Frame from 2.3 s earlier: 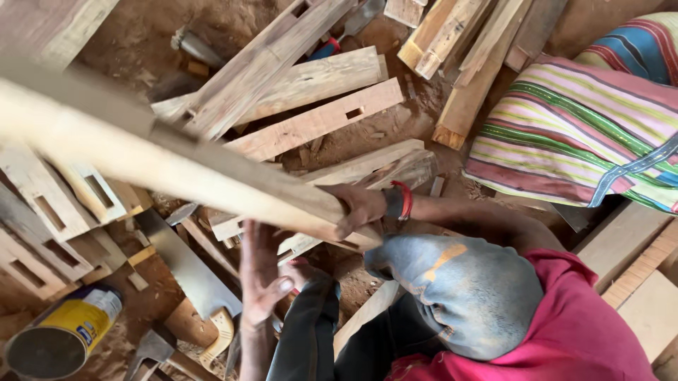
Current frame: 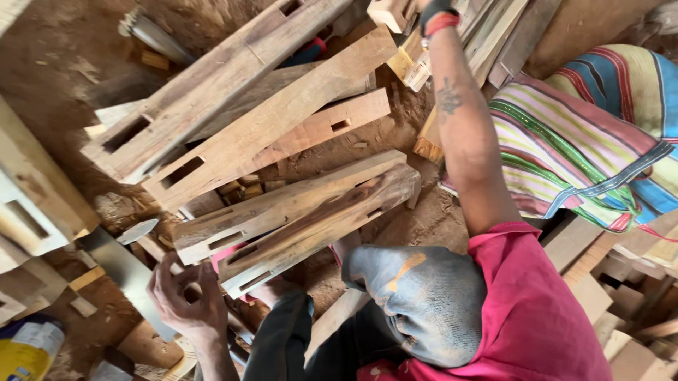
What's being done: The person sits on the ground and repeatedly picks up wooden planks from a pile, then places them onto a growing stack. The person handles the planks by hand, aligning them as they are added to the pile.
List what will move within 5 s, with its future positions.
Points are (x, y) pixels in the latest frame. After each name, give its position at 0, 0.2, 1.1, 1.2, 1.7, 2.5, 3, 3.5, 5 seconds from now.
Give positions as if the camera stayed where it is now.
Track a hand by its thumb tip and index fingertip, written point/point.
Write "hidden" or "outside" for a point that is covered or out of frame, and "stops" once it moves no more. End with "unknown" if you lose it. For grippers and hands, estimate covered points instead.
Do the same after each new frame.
reddish-brown mortised plank: hidden (420, 10) (239, 188) (236, 211) (293, 218) (296, 197) (155, 220) (287, 182) (306, 200)
left hand: (200, 264)/(167, 255) (193, 278)/(158, 276) (167, 331)/(100, 305) (118, 330)/(73, 291) (207, 269)/(185, 250) (204, 266)/(186, 260) (96, 366)/(20, 331) (255, 259)/(235, 208) (252, 274)/(216, 276)

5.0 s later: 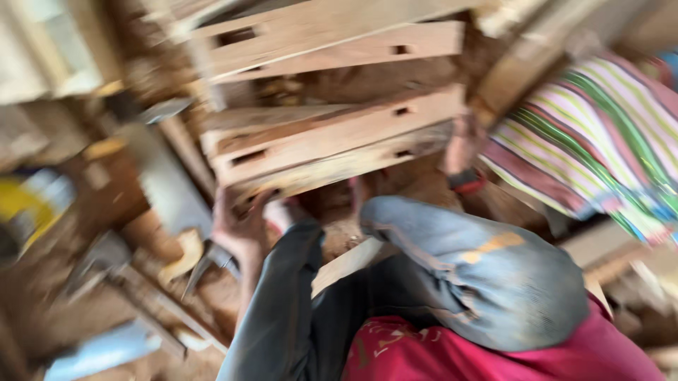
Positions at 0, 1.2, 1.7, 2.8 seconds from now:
reddish-brown mortised plank: (339, 132) (338, 132) (66, 188) outside
pale plank with dark streaks: (344, 166) (356, 163) (122, 167) outside
left hand: (269, 192)/(233, 183) (301, 198)/(314, 149) (210, 260)/(139, 258) (0, 54)/outside
right hand: (463, 111)/(463, 110) (464, 90)/(461, 75) (392, 137)/(377, 89) (386, 112)/(367, 92)

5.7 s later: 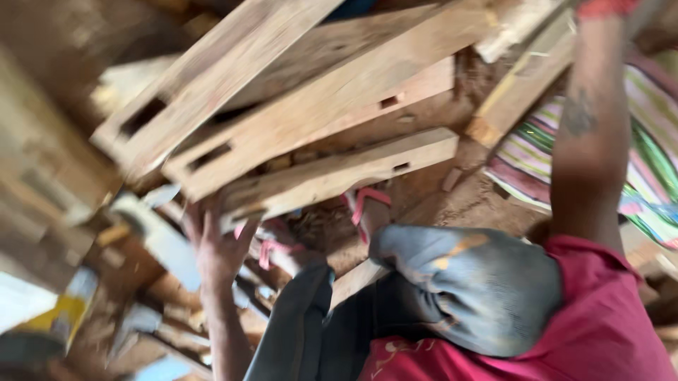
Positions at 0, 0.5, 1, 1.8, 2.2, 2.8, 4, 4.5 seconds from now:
yellowish-grey mortised plank: (339, 175) (327, 203) (327, 179) (321, 235) (321, 235) (321, 235) (315, 193) (330, 192)
two-tone brown mortised plank: hidden hidden hidden (270, 79) (298, 140) (314, 123) (337, 97) (324, 110)
left hand: (258, 220)/(223, 194) (260, 221)/(226, 198) (222, 174)/(201, 174) (167, 217)/(146, 188) (182, 213)/(143, 184) (220, 196)/(186, 176) (175, 190)/(182, 165) (233, 184)/(189, 172)

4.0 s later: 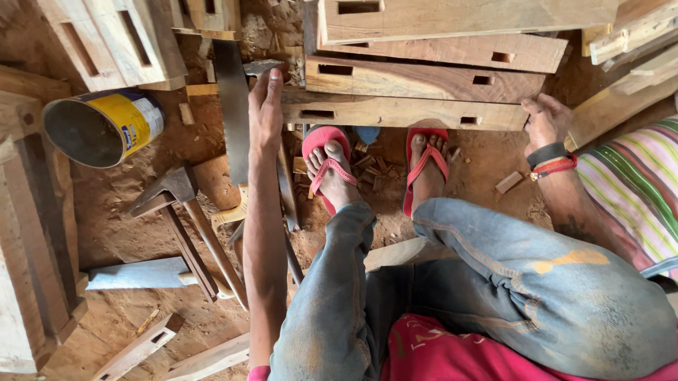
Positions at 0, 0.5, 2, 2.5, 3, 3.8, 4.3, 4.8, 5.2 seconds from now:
light tan mortised plank: (466, 16) (466, 16) (466, 16) (466, 16) (466, 16) (466, 16) (466, 16) (466, 16) outside
yellowish-grey mortised plank: (405, 112) (417, 117) (471, 123) stops
two-tone brown mortised plank: (424, 80) (410, 85) (394, 108) (409, 105) (396, 112) (401, 109) (404, 108) (414, 107) (414, 107)
pinkish-grey mortised plank: outside outside outside outside (469, 20) (452, 21) (444, 22) (443, 137) (438, 137)
left hand: (275, 73)/(283, 65) (324, 92)/(293, 65) (325, 133)/(288, 93) (311, 129)/(280, 88) (314, 141)/(269, 93) (308, 139)/(274, 91) (312, 134)/(274, 90) (292, 78)/(267, 30) outside
right hand: (524, 100)/(529, 95) (512, 95)/(514, 96) unknown

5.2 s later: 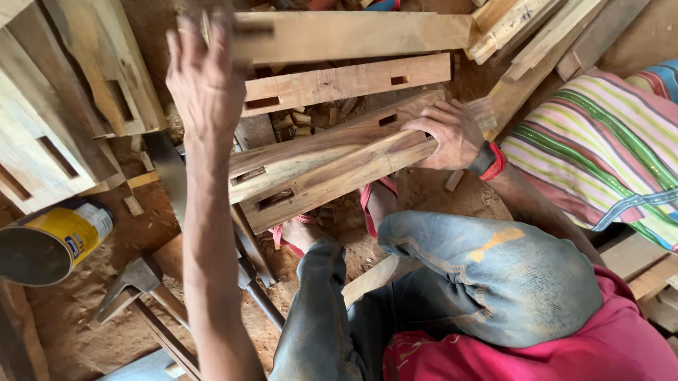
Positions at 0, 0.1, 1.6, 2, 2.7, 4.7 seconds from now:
light tan mortised plank: (344, 35) (340, 19) hidden (324, 27) (324, 27) outside
pinkish-grey mortised plank: (360, 164) (360, 165) (346, 47) (351, 51) (357, 52) (348, 52)
left hand: (216, 48)/outside (219, 25)/outside (241, 125)/(213, 84) (244, 127)/(215, 86) (250, 127)/(222, 84) (250, 127)/(219, 88)
right hand: (408, 164)/(409, 126) (408, 163)/(409, 126) (456, 27)/(465, 14) (460, 43)/(460, 38) (463, 46)/(473, 31) (400, 2)/outside

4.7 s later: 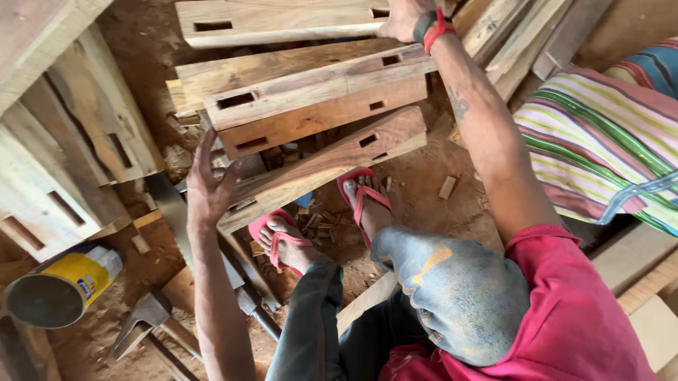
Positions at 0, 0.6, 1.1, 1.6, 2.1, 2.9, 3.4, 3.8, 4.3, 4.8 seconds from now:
light tan mortised plank: (297, 21) (320, 104) (330, 120) (336, 116) (328, 119) (323, 127) (319, 124) (367, 111) (453, 87) (444, 80)
pinkish-grey mortised plank: (323, 85) (323, 85) (323, 85) (329, 80) (325, 80) (318, 92) (317, 89) (357, 90) (408, 91) hidden
left hand: (242, 160)/(210, 127) (225, 160)/(189, 131) (236, 160)/(216, 139) (254, 161)/(205, 122) (240, 170)/(191, 135) (236, 171)/(197, 144) (240, 166)/(189, 138) (240, 167)/(190, 142) (250, 169)/(219, 144) (244, 170)/(216, 149)
right hand: (370, 29)/(388, 5) (404, 95)/(403, 64) (404, 107)/(395, 83) (435, 61)/(444, 39) (441, 59)/(458, 43) (390, 92)/(421, 37) (343, 135)/(291, 86) unknown

